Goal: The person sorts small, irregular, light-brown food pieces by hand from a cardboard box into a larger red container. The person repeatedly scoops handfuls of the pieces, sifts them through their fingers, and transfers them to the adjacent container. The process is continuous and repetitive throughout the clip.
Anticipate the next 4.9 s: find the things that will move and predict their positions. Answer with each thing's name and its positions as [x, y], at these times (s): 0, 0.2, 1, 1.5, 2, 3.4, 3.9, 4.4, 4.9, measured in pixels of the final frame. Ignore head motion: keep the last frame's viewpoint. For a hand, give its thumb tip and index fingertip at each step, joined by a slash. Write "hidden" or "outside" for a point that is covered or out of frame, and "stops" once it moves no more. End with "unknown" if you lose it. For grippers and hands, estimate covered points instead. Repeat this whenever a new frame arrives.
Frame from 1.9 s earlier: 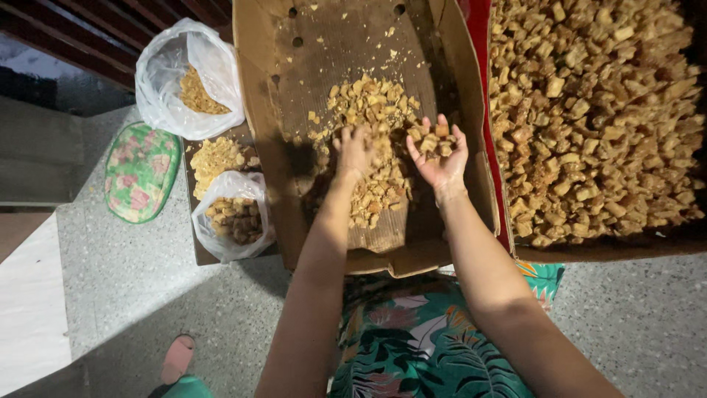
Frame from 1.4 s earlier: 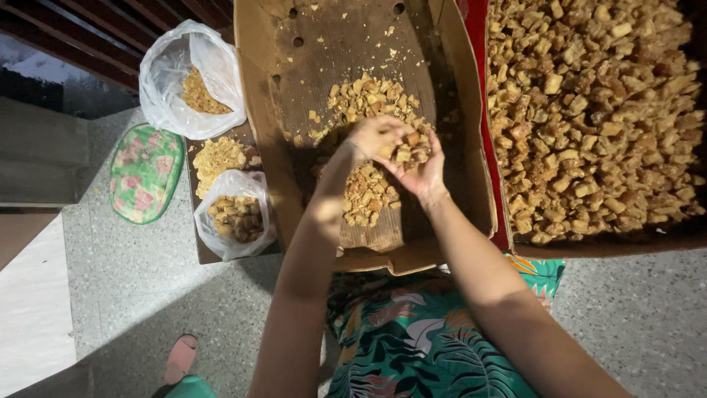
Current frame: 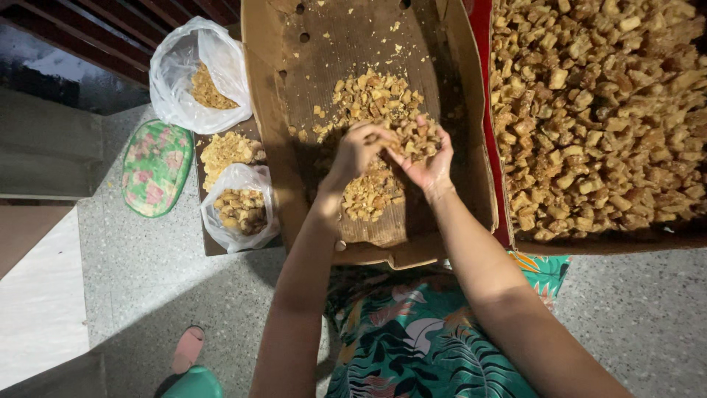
small pile of light-brown food pieces and crumbs: [370, 122] [370, 122] [366, 134] [360, 128] [360, 130] [376, 139] [375, 135] [366, 136] [366, 136]
left hand: [386, 140]/[387, 139] [401, 137]/[412, 133] [411, 196]/[412, 139] [410, 193]/[402, 143] [400, 168]/[399, 136] [393, 152]/[376, 101] [386, 143]/[386, 118] [411, 128]/[415, 112] [394, 139]/[397, 130]
right hand: [439, 126]/[418, 117] [432, 127]/[402, 121] unknown

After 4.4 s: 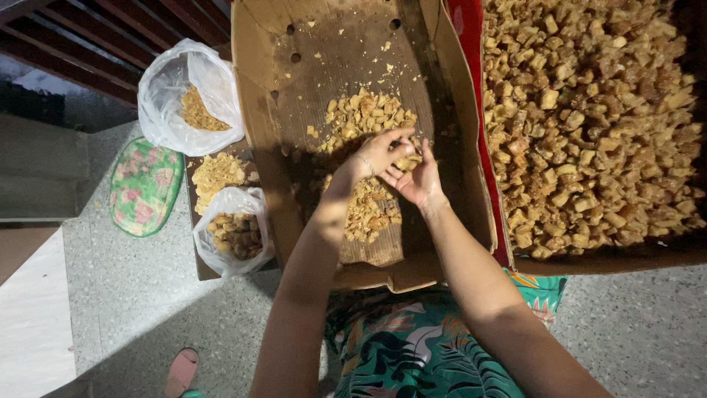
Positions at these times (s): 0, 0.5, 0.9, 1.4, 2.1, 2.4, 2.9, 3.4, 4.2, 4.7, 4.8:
handful of light-brown food pieces: [408, 157] [429, 156] [453, 134] hidden hidden hidden hidden hidden hidden hidden hidden
small pile of light-brown food pieces and crumbs: [362, 149] [362, 149] [362, 149] [362, 149] [361, 164] [362, 165] [361, 161] [361, 157] [366, 161] stops
left hand: [405, 149]/[408, 133] [389, 158]/[392, 149] [275, 194]/[270, 181] [257, 212]/[251, 206] [329, 191]/[322, 185] [338, 178]/[340, 175] [343, 194]/[347, 194] [365, 198]/[369, 193] [343, 165]/[333, 143] [345, 167]/[343, 157] [348, 164]/[347, 154]
right hand: [425, 144]/[401, 145] [450, 142]/[435, 132] [469, 110]/[461, 117] unknown

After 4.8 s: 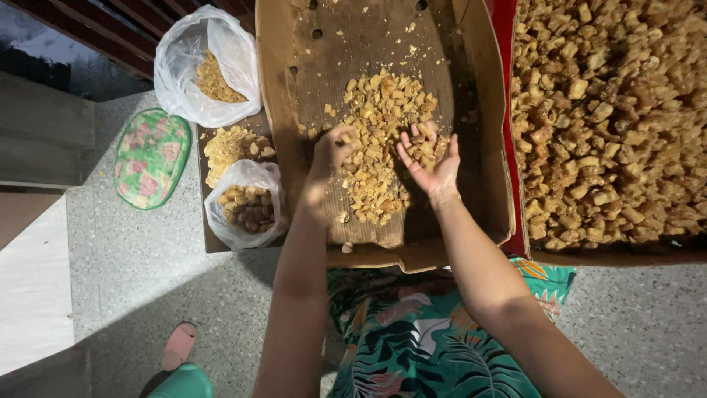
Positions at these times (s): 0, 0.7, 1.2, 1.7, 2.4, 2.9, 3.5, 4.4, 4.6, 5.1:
handful of light-brown food pieces: [428, 149] [427, 150] [432, 148] [427, 150] [432, 134] hidden hidden hidden hidden hidden
small pile of light-brown food pieces and crumbs: [380, 142] [384, 125] [405, 120] [405, 120] [405, 120] [405, 120] [383, 131] [381, 129] [379, 128] [388, 118]
left hand: [360, 143]/[360, 133] [390, 160]/[394, 115] [378, 116]/[376, 119] [424, 127]/[430, 128] [394, 130]/[400, 124] [333, 172]/[337, 163] [360, 201]/[358, 178] [384, 212]/[385, 186] [381, 205]/[379, 185] [378, 120]/[384, 112]
right hand: [455, 135]/[428, 122] [458, 134]/[435, 126] [462, 139]/[437, 120] [455, 129]/[428, 120] [465, 108]/[427, 102] [653, 1]/outside [407, 187]/[399, 177] [411, 192]/[398, 178] [420, 159]/[420, 156] [428, 152]/[408, 143]

